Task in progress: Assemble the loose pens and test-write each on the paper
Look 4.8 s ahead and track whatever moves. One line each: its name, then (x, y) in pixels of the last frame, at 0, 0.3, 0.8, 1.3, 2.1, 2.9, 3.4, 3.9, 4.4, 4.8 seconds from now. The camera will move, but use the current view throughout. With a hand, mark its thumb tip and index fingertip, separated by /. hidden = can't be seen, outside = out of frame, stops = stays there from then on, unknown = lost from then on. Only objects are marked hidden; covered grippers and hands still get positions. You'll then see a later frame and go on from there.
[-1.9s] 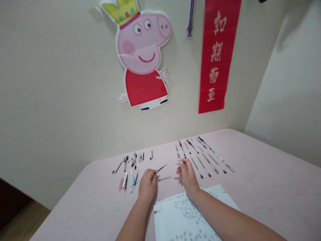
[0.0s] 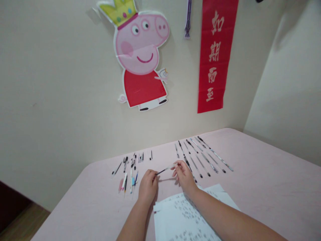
clear gel pen barrel: (172, 167) (170, 168) (166, 172) (166, 173) stops
right hand: (175, 165)/(174, 165) (174, 165)/(173, 166) (170, 170)/(170, 170) (169, 171)/(170, 172) (169, 171)/(171, 177) (169, 171)/(170, 175) (168, 171)/(170, 175) (168, 172)/(168, 174) (168, 173)/(167, 172) (168, 172)/(169, 176)

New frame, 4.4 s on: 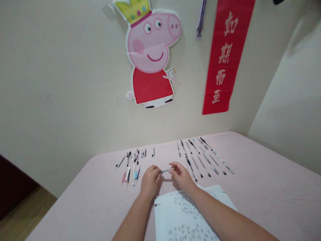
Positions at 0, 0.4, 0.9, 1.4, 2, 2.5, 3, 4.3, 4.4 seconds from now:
clear gel pen barrel: (166, 171) (166, 171) (166, 171) (161, 166) (171, 169) (183, 166) (185, 188) (188, 192) (189, 193)
left hand: (160, 173)/(163, 173) (160, 173)/(163, 173) (160, 173)/(163, 172) (161, 170)/(162, 175) (171, 177)/(171, 181) (175, 203)/(177, 185) stops
right hand: (170, 170)/(169, 169) (170, 169)/(171, 172) (169, 169)/(170, 171) (171, 173)/(166, 165) (174, 172)/(168, 161) (176, 164)/(172, 164) (173, 196)/(175, 197) (183, 206)/(179, 208) (183, 204)/(179, 206)

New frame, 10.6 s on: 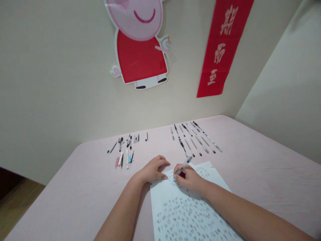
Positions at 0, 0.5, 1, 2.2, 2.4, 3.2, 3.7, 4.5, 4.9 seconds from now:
clear gel pen barrel: (183, 167) (182, 173) (182, 168) (175, 144) (176, 145) (178, 149) stops
thin black pen refill: (147, 136) (147, 136) (147, 136) (147, 136) (147, 136) (147, 136) (148, 133) (154, 138) (155, 136)
left hand: (168, 180)/(171, 166) (159, 163)/(163, 163) (159, 162)/(163, 162) (158, 163)/(163, 163) (159, 163)/(163, 163) (156, 155)/(159, 154) (151, 139)/(151, 137) (154, 152)/(157, 151) (154, 141)/(155, 140)
right hand: (176, 177)/(175, 177) (176, 173)/(170, 166) (179, 169)/(174, 164) (179, 151)/(175, 150) (175, 156)/(169, 153) (165, 175)/(160, 178) (165, 175)/(159, 177) (165, 173)/(159, 175) (165, 172)/(159, 174)

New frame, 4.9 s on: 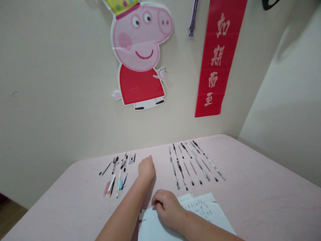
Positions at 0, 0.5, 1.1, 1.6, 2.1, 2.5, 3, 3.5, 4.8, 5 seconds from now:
thin black pen refill: (151, 157) (157, 160) (154, 169) (155, 169) (156, 170) (156, 169) (149, 180) (147, 184) hidden hidden
transparent pen barrel: hidden hidden (152, 188) (146, 174) (144, 177) (143, 179) (138, 171) (138, 176) (147, 181) (137, 182)
left hand: (150, 163)/(151, 161) (153, 165)/(155, 163) (160, 178)/(157, 181) (138, 180)/(146, 171) (141, 181)/(146, 178) (140, 183)/(144, 184) (135, 176)/(141, 168) (134, 176)/(141, 168) (151, 185)/(158, 181) (144, 181)/(151, 175)
right hand: (159, 205)/(151, 207) (162, 198)/(155, 198) (159, 188)/(159, 190) (159, 188)/(159, 190) (159, 187)/(159, 189) (159, 187)/(159, 188) (158, 193)/(155, 195) (157, 196)/(155, 199) (157, 184)/(159, 179) (158, 183)/(159, 179)

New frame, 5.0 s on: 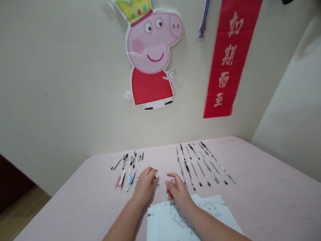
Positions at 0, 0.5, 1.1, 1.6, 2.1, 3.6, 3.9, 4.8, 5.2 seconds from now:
transparent pen barrel: (146, 178) (145, 180) (156, 179) stops
small black pen end cap: (155, 177) (154, 178) (167, 179) (168, 181) (169, 179) (167, 182) (166, 181) (166, 182) hidden
left hand: (153, 177)/(159, 173) (154, 178)/(158, 175) (162, 181)/(167, 174) (165, 183)/(169, 177) (164, 181)/(165, 173) (164, 183)/(169, 177) (161, 182)/(168, 176) stops
right hand: (167, 180)/(167, 177) (167, 180)/(166, 177) (166, 180)/(165, 179) (166, 180)/(166, 184) (169, 180)/(168, 179) (167, 180)/(169, 189) stops

